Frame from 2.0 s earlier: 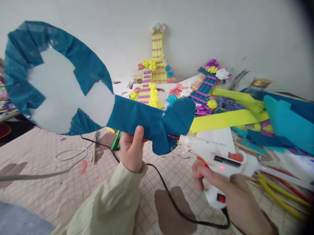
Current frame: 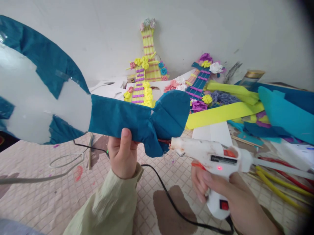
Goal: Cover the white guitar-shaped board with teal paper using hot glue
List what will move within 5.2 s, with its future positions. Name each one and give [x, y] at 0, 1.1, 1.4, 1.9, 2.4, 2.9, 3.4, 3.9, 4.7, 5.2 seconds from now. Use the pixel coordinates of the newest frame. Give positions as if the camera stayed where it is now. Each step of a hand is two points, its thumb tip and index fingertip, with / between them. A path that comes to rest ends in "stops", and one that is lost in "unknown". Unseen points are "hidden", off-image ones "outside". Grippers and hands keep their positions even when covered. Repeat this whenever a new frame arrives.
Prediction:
guitar-shaped board covered in teal paper: [91, 114] [89, 113] [89, 113] [89, 112] [84, 111] [64, 117] [60, 116] [96, 118] [105, 123] [94, 126]
white hot glue gun: [219, 159] [221, 160] [217, 160] [216, 161] [215, 161] [201, 150] [161, 169] stops
thin wooden stick: hidden hidden hidden hidden hidden hidden hidden hidden outside [160, 133]
left hand: [124, 129]/[126, 121] [118, 126]/[122, 118] [118, 127]/[122, 118] [117, 125]/[118, 115] [114, 122]/[117, 114] [94, 118]/[97, 114] [100, 120]/[105, 116] [133, 129]/[131, 122] [142, 133]/[140, 127] [129, 130]/[128, 125]
right hand: [197, 170]/[208, 202] [198, 174]/[207, 205] [196, 172]/[204, 203] [195, 174]/[206, 204] [194, 175]/[203, 200] [186, 156]/[179, 161] [182, 159]/[179, 161] outside/[309, 189] outside [175, 163]/[170, 159]

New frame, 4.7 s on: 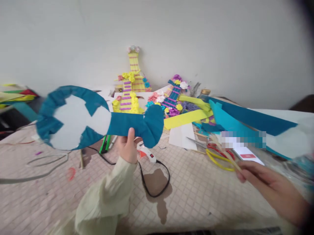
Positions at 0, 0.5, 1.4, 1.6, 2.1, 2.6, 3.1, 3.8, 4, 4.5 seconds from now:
guitar-shaped board covered in teal paper: [107, 123] [98, 126] [104, 128] [105, 128] [106, 127] [110, 126] [110, 125] [109, 125] [109, 125] [107, 123]
thin wooden stick: [227, 154] [143, 129] [145, 133] [145, 133] [146, 135] [147, 136] [149, 133] [154, 131] [161, 132] [187, 137]
left hand: [132, 128]/[131, 127] [124, 127]/[121, 125] [144, 133]/[131, 121] [145, 133]/[132, 122] [146, 134]/[138, 125] [148, 135]/[142, 126] [143, 131]/[137, 123] [142, 131]/[137, 123] [141, 130]/[135, 122] [139, 129]/[134, 121]
right hand: [234, 173]/[233, 169] [155, 147]/[151, 146] [154, 149]/[151, 152] [154, 149]/[150, 152] [151, 150]/[151, 153] [152, 149]/[154, 157] [155, 145]/[154, 154] [159, 143]/[155, 152] [165, 140]/[159, 148] [192, 150]/[194, 153]

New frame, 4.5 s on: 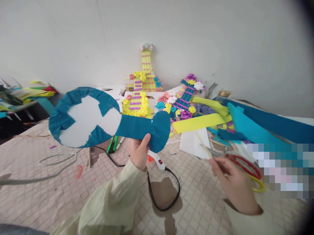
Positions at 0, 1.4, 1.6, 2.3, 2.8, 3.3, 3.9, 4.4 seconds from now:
guitar-shaped board covered in teal paper: [117, 124] [120, 121] [121, 121] [141, 120] [148, 121] [145, 119] [115, 114] [128, 114]
thin wooden stick: [204, 146] [212, 166] stops
left hand: [150, 133]/[144, 123] [153, 136]/[150, 127] [152, 135]/[150, 129] [163, 146]/[159, 137] [167, 153]/[165, 144] [165, 148]/[160, 138] [140, 130]/[137, 130] [151, 135]/[147, 129]
right hand: [210, 162]/[212, 164] [257, 115]/[254, 120] [227, 125]/[225, 128] [190, 142]/[187, 136] [189, 143]/[186, 146] [247, 123]/[256, 132] [239, 128]/[236, 133] [209, 145]/[208, 146]

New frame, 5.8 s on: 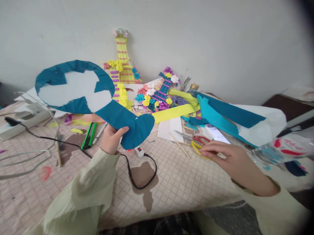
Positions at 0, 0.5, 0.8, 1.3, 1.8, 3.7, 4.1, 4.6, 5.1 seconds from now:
guitar-shaped board covered in teal paper: [102, 105] [108, 107] [113, 109] [132, 107] [127, 104] [152, 107] stops
left hand: [128, 126]/[125, 118] [132, 128]/[128, 122] [136, 130]/[133, 122] [147, 136]/[143, 127] [140, 131]/[137, 124] [147, 111]/[147, 110] [179, 157]/[182, 145] [178, 166]/[176, 157] [157, 147]/[158, 150]
right hand: [202, 153]/[201, 154] [173, 140]/[178, 121] [150, 126]/[153, 116] [158, 128]/[159, 124] [162, 127]/[157, 124] [199, 156]/[199, 137] [205, 153]/[195, 128] [215, 170]/[200, 132] [232, 170]/[197, 136]

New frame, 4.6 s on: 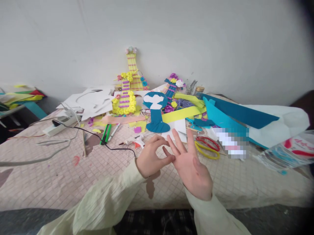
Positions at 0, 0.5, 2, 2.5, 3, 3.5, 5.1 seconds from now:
thin wooden stick: hidden hidden [174, 151] [171, 154] [182, 156] [180, 151] [180, 150]
left hand: [173, 157]/[172, 150] [154, 139]/[155, 142] [170, 165]/[170, 168] [155, 155]/[157, 162] [121, 172]/[121, 174] [61, 179]/[78, 170] [152, 151]/[176, 155]
right hand: [193, 154]/[189, 127] [208, 154]/[187, 131] [178, 173]/[178, 177] [176, 175]/[176, 179] [184, 161]/[184, 160] [185, 157]/[186, 155] [200, 178]/[196, 165]

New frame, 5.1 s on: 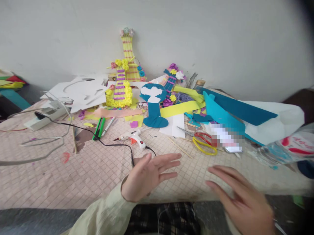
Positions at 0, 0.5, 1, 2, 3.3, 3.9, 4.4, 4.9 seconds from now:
white hot glue gun: [135, 137] [135, 137] [135, 137] [128, 143] [144, 118] [151, 122] [151, 124] [161, 128]
left hand: [151, 151]/[178, 156] [159, 184]/[167, 177] [163, 177]/[171, 165] [125, 190]/[135, 194] [153, 130]/[158, 128] [158, 138]/[165, 138] [161, 142]/[164, 139] [166, 151]/[167, 149]
right hand: [201, 179]/[199, 166] [188, 166]/[182, 166] [165, 178]/[161, 194] [131, 148]/[135, 148] [169, 120]/[168, 111] [172, 129]/[173, 126] [170, 129]/[171, 125] [156, 138]/[150, 138]

